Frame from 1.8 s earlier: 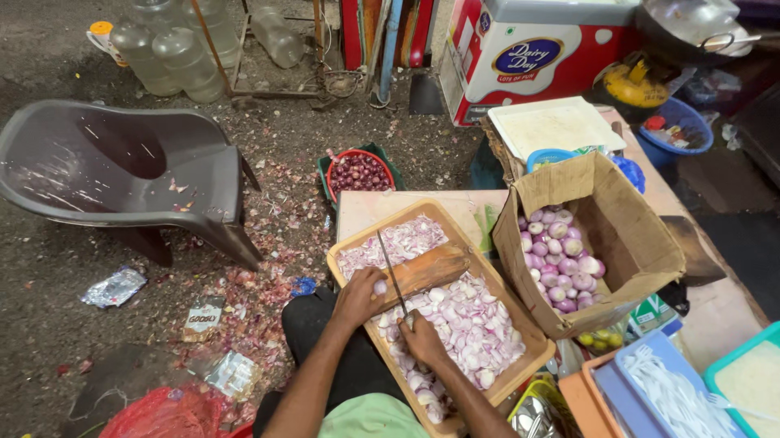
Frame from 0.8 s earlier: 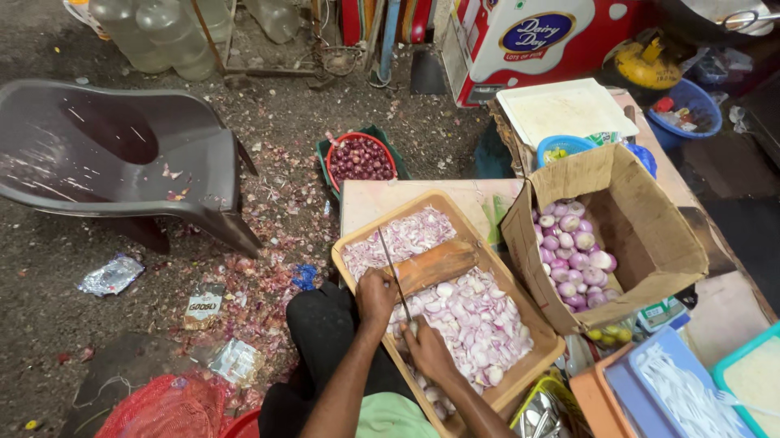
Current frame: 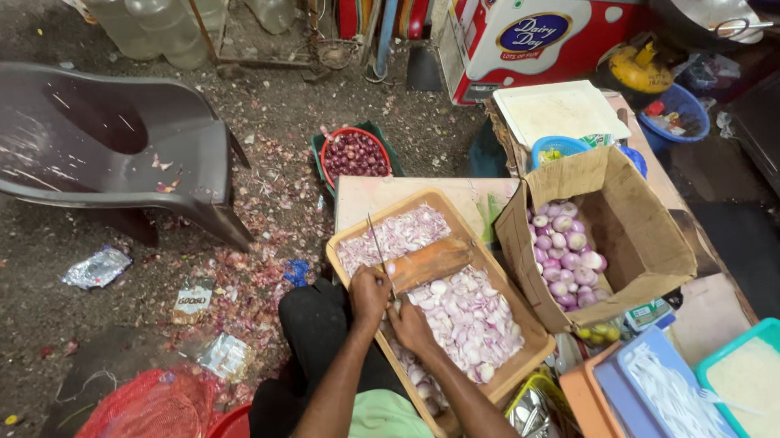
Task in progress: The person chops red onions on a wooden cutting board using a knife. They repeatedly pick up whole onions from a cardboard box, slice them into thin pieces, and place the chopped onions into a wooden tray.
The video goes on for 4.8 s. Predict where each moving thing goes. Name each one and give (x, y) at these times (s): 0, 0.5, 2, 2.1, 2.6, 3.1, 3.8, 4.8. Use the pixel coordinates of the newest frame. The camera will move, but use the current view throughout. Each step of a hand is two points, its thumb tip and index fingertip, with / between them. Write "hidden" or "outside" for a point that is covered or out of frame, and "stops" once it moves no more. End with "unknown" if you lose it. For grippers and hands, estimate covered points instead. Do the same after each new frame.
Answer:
long kitchen knife: (383, 264) (389, 281) (383, 271) (387, 278) (379, 271) (385, 276) (388, 275) (432, 274)
left hand: (386, 281)/(384, 283) (386, 281)/(384, 283) (384, 283)/(379, 281) (385, 283)/(379, 282) (382, 284)/(377, 282) (383, 283)/(378, 280) (383, 281)/(370, 273) (413, 300)/(414, 282)
right hand: (391, 309)/(400, 308) (393, 321)/(402, 325) (388, 312)/(399, 315) (393, 320)/(402, 327) (384, 314)/(393, 320) (391, 320)/(402, 318) (392, 321)/(404, 320) (446, 317)/(447, 313)

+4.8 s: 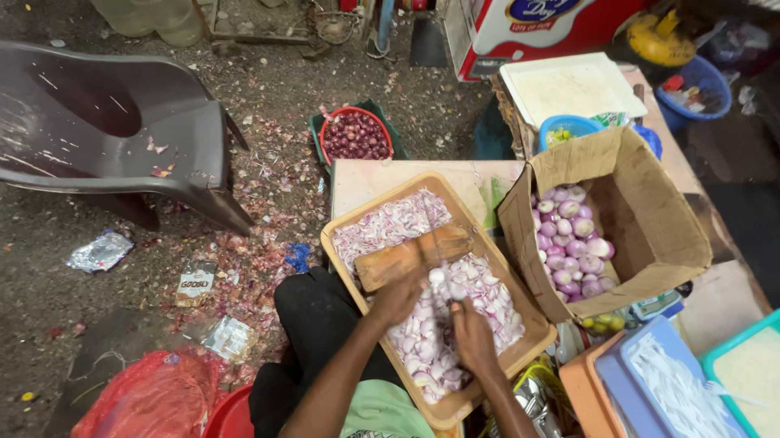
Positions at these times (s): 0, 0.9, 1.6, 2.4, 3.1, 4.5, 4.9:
long kitchen knife: (440, 262) (497, 272) (412, 257) (400, 254) (399, 255) (396, 244) (399, 248)
left hand: (419, 288)/(421, 269) (443, 274)/(442, 271) (403, 269)/(402, 259) (399, 263)/(399, 259) stops
right hand: (453, 306)/(454, 302) (485, 316)/(488, 318) (415, 306)/(431, 294) (404, 303)/(414, 302) (400, 301)/(411, 299) (401, 293)/(410, 289) (401, 297)/(411, 293)

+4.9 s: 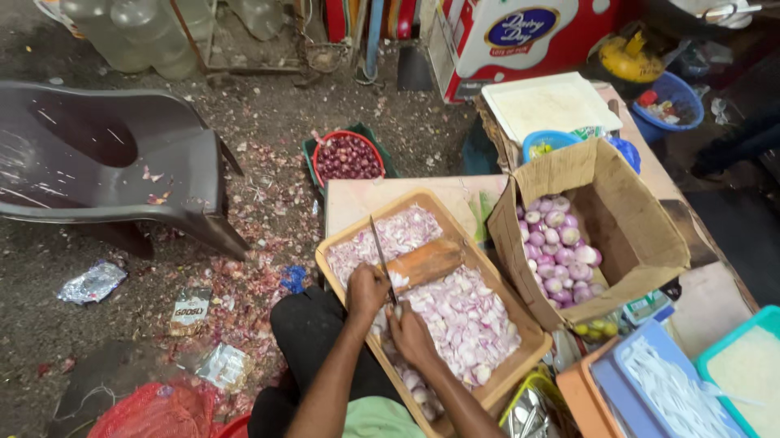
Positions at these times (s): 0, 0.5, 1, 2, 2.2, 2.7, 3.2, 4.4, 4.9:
long kitchen knife: (384, 264) (383, 265) (384, 267) (385, 277) (382, 271) (378, 272) (427, 262) hidden (468, 311)
peeled onion half: (390, 279) (390, 278) (391, 277) (394, 281) (393, 281) (392, 281) (419, 296) hidden hidden
peeled red onion: hidden hidden hidden hidden hidden hidden hidden (513, 251) (477, 257)
left hand: (383, 278)/(382, 279) (383, 278)/(380, 279) (383, 280)/(379, 280) (377, 280)/(373, 276) (377, 281)/(372, 278) (376, 280)/(371, 278) (403, 305)/(409, 289) (520, 270)/(515, 267) (489, 271)/(481, 246)
right hand: (388, 312)/(398, 307) (387, 311)/(398, 310) (388, 315)/(398, 316) (390, 323)/(399, 320) (388, 319)/(396, 315) (381, 317)/(390, 313) (443, 317)/(453, 307) (468, 358)/(479, 349) (454, 356)/(466, 343)

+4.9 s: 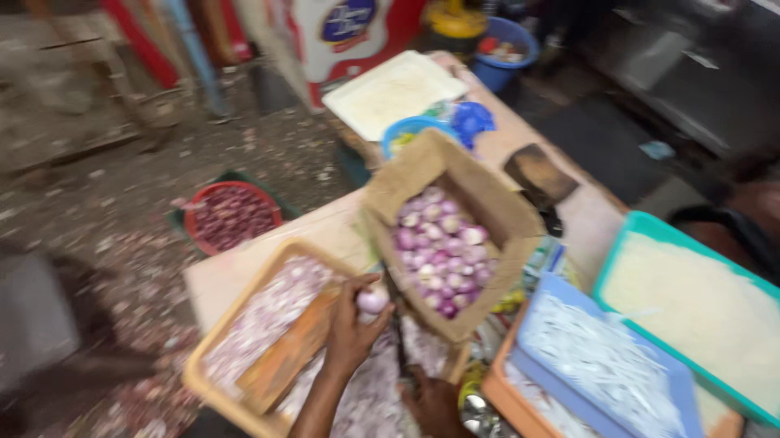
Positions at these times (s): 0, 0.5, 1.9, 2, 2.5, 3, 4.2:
long kitchen knife: (400, 335) (360, 316) (288, 340) (286, 339) (279, 345) stops
peeled red onion: (372, 298) (281, 357) (290, 363) (287, 363) (293, 361) (294, 360) (284, 355)
left hand: (389, 307)/(371, 285) (296, 369)/(268, 339) (286, 377)/(284, 359) (282, 374)/(279, 359) (282, 360)/(278, 362) stops
right hand: (399, 389)/(408, 368) (362, 384)/(373, 371) (313, 388)/(325, 375) (313, 388)/(325, 371) (305, 394)/(321, 383) (300, 390)/(316, 380) (301, 390)/(313, 377)

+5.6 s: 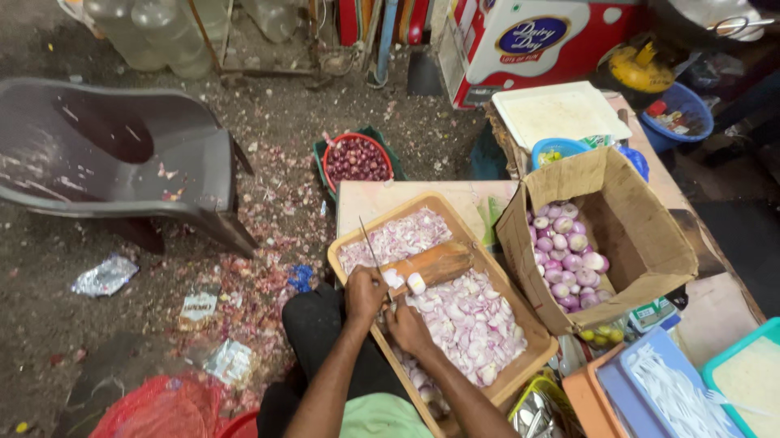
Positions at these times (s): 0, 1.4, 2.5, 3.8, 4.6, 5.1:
long kitchen knife: (377, 264) (377, 273) (377, 275) (375, 270) (449, 259) (461, 267)
left hand: (383, 282)/(379, 282) (378, 284)/(373, 284) (378, 283)/(374, 282) (379, 282)/(366, 276) (404, 300)/(403, 276) (429, 293)/(431, 285)
right hand: (388, 310)/(399, 302) (388, 322)/(397, 317) (385, 318)/(395, 315) (385, 312)/(394, 305) (444, 312)/(442, 310) (455, 319)/(453, 318)

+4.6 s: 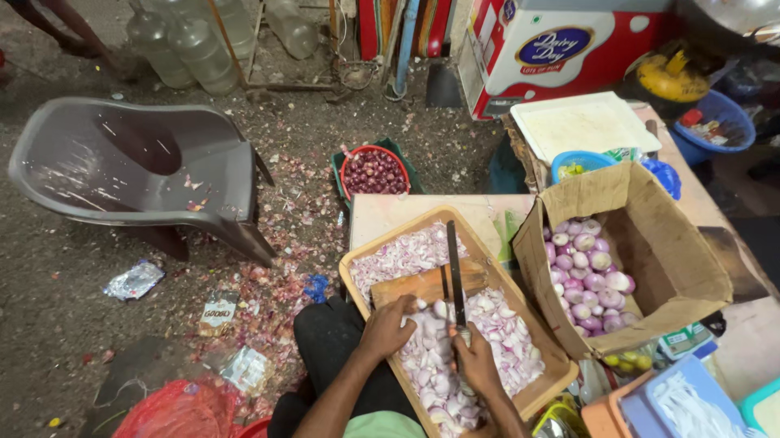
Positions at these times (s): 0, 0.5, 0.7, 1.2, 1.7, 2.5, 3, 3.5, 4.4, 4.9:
long kitchen knife: (456, 277) (468, 286) (476, 289) (441, 285) (417, 300) (412, 284) (410, 283) (409, 285) (408, 286) (406, 278)
cut red onion half: (419, 305) (414, 304) (412, 303) (407, 302) (408, 291) (416, 290) stops
left hand: (409, 318)/(409, 293) (435, 311)/(437, 303) (435, 313)/(433, 309) (410, 305)/(399, 297) (411, 297)/(412, 291) (409, 296)/(408, 289) (409, 298)/(408, 291) (407, 294)/(403, 293) stops
right hand: (449, 331)/(447, 329) (461, 340)/(459, 338) (465, 342)/(463, 340) (438, 337)/(439, 336) (422, 342)/(431, 343) (415, 328)/(423, 327) (413, 329)/(422, 327) (409, 330)/(419, 335) (409, 330)/(418, 330) (408, 328)/(416, 327)

